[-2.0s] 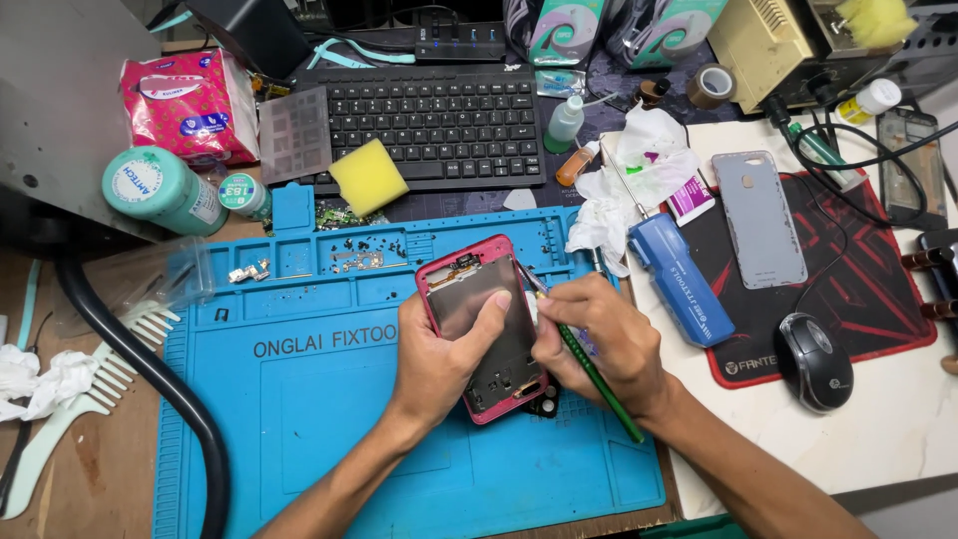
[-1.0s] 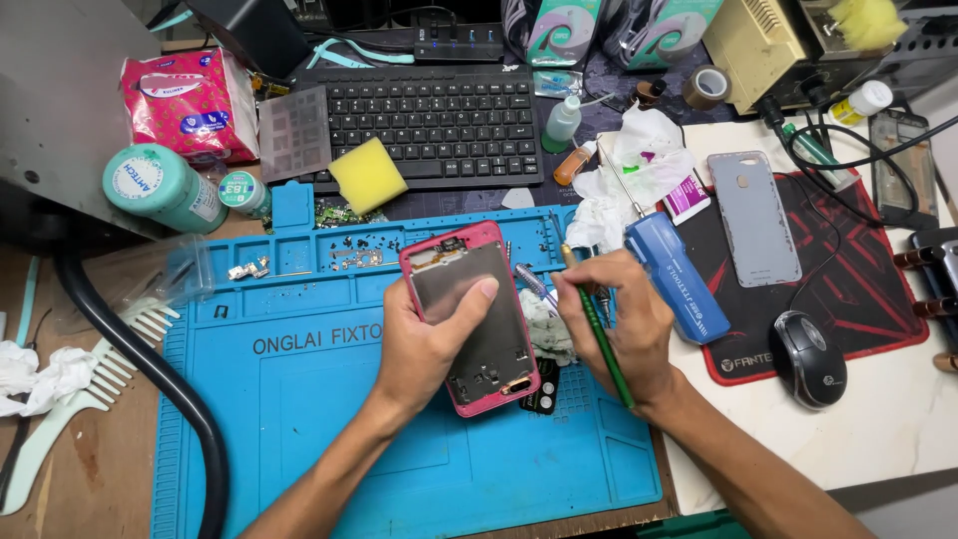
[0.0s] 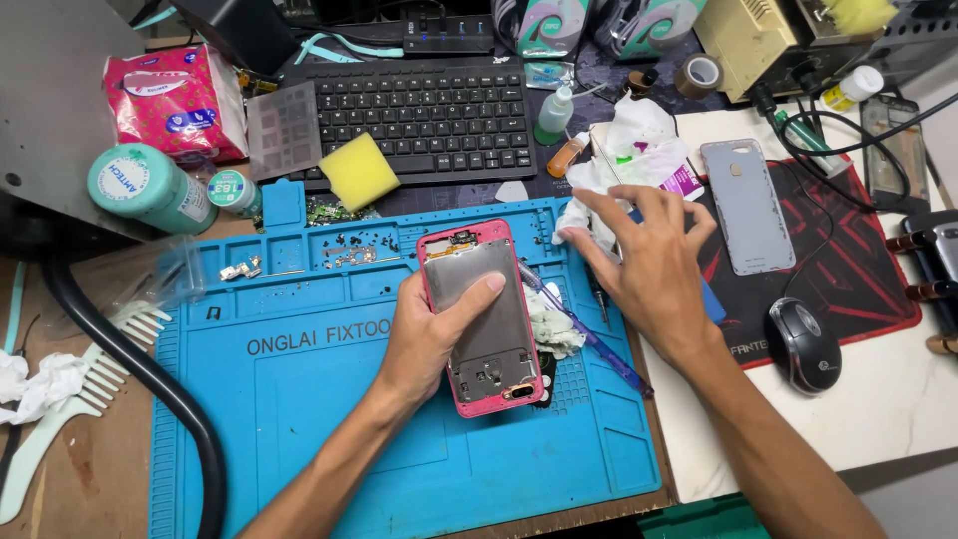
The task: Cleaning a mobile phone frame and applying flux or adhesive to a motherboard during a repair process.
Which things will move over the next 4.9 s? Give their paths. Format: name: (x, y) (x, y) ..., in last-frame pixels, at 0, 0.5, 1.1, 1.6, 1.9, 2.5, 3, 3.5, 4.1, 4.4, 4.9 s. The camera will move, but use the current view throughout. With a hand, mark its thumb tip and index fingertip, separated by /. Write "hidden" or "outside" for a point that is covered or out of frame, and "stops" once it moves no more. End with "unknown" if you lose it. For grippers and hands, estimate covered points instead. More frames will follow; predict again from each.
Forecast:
pink phone frame: (479, 317) (474, 310) (475, 318) (499, 345) (495, 347) (498, 357) (481, 321) (386, 257) (391, 269) (400, 276) (447, 300)
green-handled craft knife: hidden hidden hidden (461, 267) (461, 267) (461, 267) (461, 267) (461, 267) (478, 354) (534, 346) (588, 201)
white crumpled tissue: (587, 222) (553, 264) (521, 285) (564, 253) (585, 241) (560, 275) (597, 247) (552, 251) stops
metal tweezers: (501, 249) (501, 249) (501, 249) (501, 249) (501, 249) (501, 249) (501, 249) (501, 249) (485, 321) hidden hidden
purple toothbrush: (593, 340) (593, 340) (593, 340) (593, 340) (593, 340) (593, 340) (593, 340) (626, 395) (599, 333) stops
left hand: (506, 281)/(499, 277) (504, 273)/(496, 267) (510, 290)/(505, 284) (541, 313)/(539, 301) (528, 311)/(529, 304) (545, 331)/(549, 320) (509, 288)/(500, 273) (382, 223)/(373, 199) (396, 235)/(384, 197) (403, 243)/(394, 207) (453, 270)/(444, 226)
right hand: (571, 231)/(578, 194) (569, 281)/(559, 249) (537, 301)/(524, 277) (577, 265)/(566, 248) (603, 242)/(593, 244) (549, 273)/(542, 272) (585, 227)/(583, 202) (535, 281)/(523, 253) (469, 318)/(476, 269) (508, 272)/(493, 240) (584, 219)/(577, 168)

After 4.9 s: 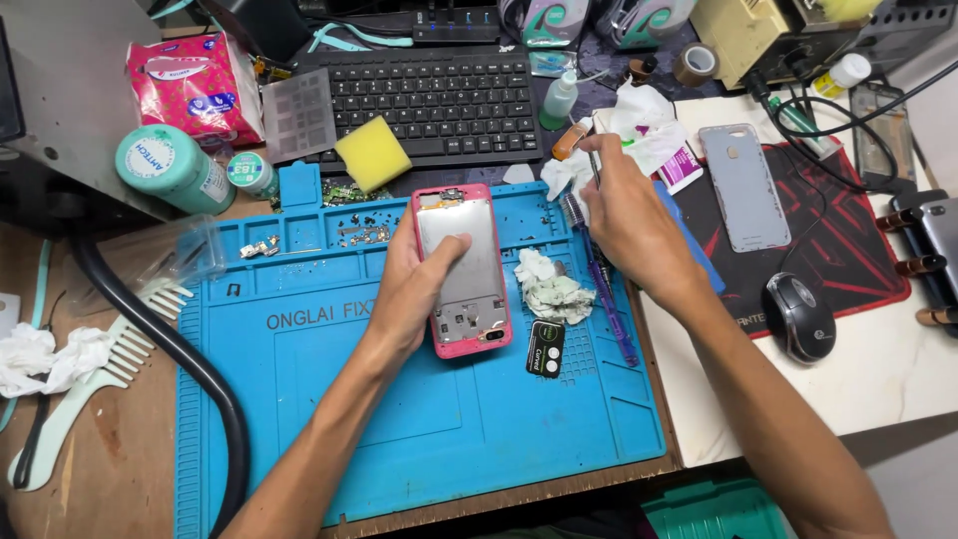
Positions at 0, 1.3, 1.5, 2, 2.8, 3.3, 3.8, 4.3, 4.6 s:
pink phone frame: (463, 271) (491, 263) (512, 251) (511, 240) (550, 224) (549, 222) (545, 222) stops
green-handled craft knife: (597, 174) (610, 195) stops
stained tissue wad: (552, 289) (547, 216) (557, 222) hidden hidden hidden hidden hidden hidden
left hand: (469, 241)/(459, 201) (476, 251)/(461, 194) (496, 246)/(481, 194) (505, 254)/(487, 203) (499, 238)/(509, 204) (512, 249)/(518, 208) (556, 264)/(561, 211) (579, 283)/(561, 231) (580, 278)/(566, 228)
right hand: (592, 194)/(585, 145) (562, 211)/(562, 172) (533, 249)/(537, 204) (499, 285)/(515, 215) (519, 269)/(546, 190) (516, 254)/(544, 188) (514, 266)/(545, 192) (515, 272)/(549, 181) (514, 275)/(545, 191)

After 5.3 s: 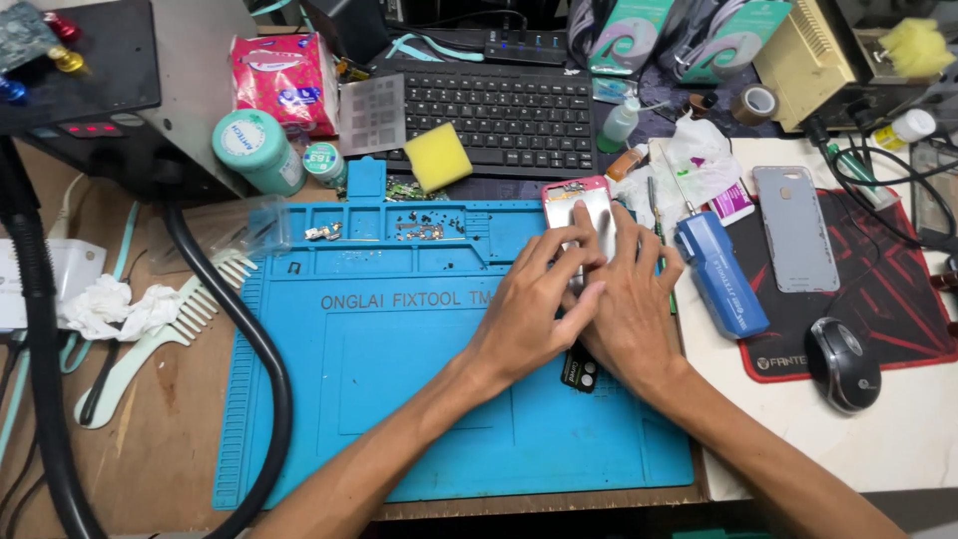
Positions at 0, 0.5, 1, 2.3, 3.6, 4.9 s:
black board holder with motherboard: (67, 63) (67, 63) (67, 63) (125, 77) (388, 149) (472, 256)
left hand: (605, 283)/(601, 264) (522, 218)/(524, 215) (233, 154)/(224, 130) (71, 153)/(11, 128) (218, 154)/(247, 144) (397, 281)/(400, 270)
right hand: (557, 288)/(583, 206) (496, 235)/(508, 162) (230, 101)/(206, 26) (131, 138)/outside (376, 229)/(377, 84) (493, 302)/(485, 216)

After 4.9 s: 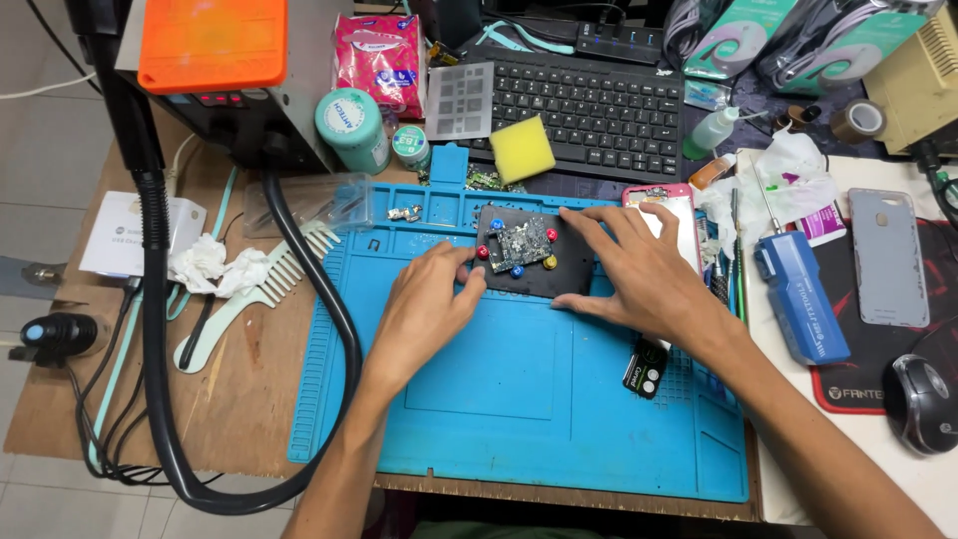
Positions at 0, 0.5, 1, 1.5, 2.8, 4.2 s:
black and silver screwdriver: hidden (721, 286) (721, 286) (721, 286) (721, 286) (614, 320)
left hand: (476, 272)/(475, 260) (486, 277)/(480, 261) (486, 240)/(479, 251) (487, 235)/(485, 246) (498, 238)/(485, 252) (495, 241)/(483, 243)
right hand: (562, 302)/(564, 216) (559, 314)/(568, 222) (610, 268)/(599, 204) (557, 304)/(572, 229) (740, 269)/(742, 254) (628, 340)/(616, 330)

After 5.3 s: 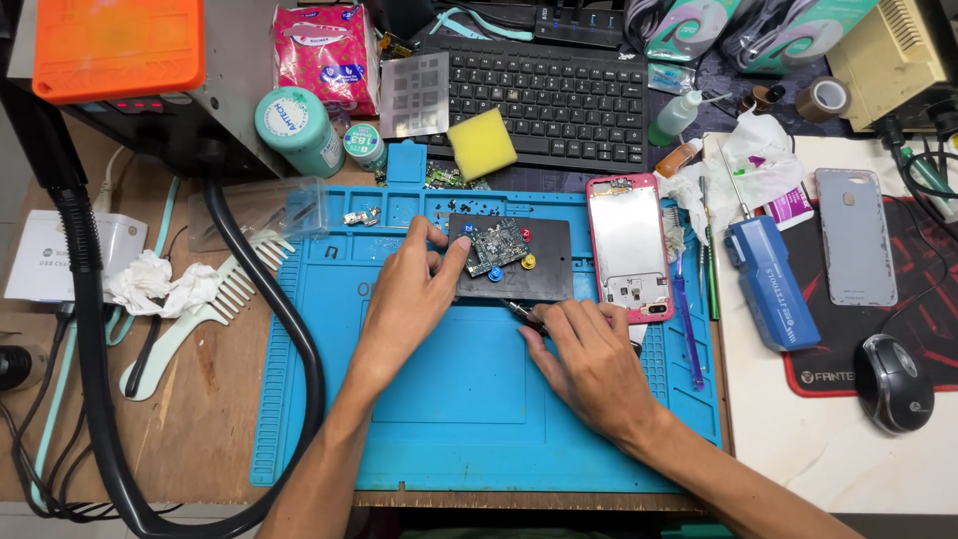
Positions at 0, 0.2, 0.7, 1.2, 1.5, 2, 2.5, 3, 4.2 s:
small amber flux bottle: (678, 159) (678, 159) (678, 159) (678, 159) (671, 161) (717, 140) (553, 181) (558, 176) (533, 219)
left hand: (464, 243)/(450, 246) (455, 236)/(444, 243) (447, 212)/(442, 225) (504, 248)/(496, 256) (568, 268)/(560, 252) (547, 211)/(549, 211) (452, 164)/(479, 183) (438, 160)/(470, 182) (441, 160)/(475, 183)
right hand: (528, 329)/(534, 318) (523, 333)/(531, 316) (533, 339)/(547, 308) (700, 159)/(686, 146) (686, 161)/(673, 153) (712, 162)/(712, 128) (547, 186)/(554, 163) (556, 187)/(555, 158) (528, 227)/(527, 207)

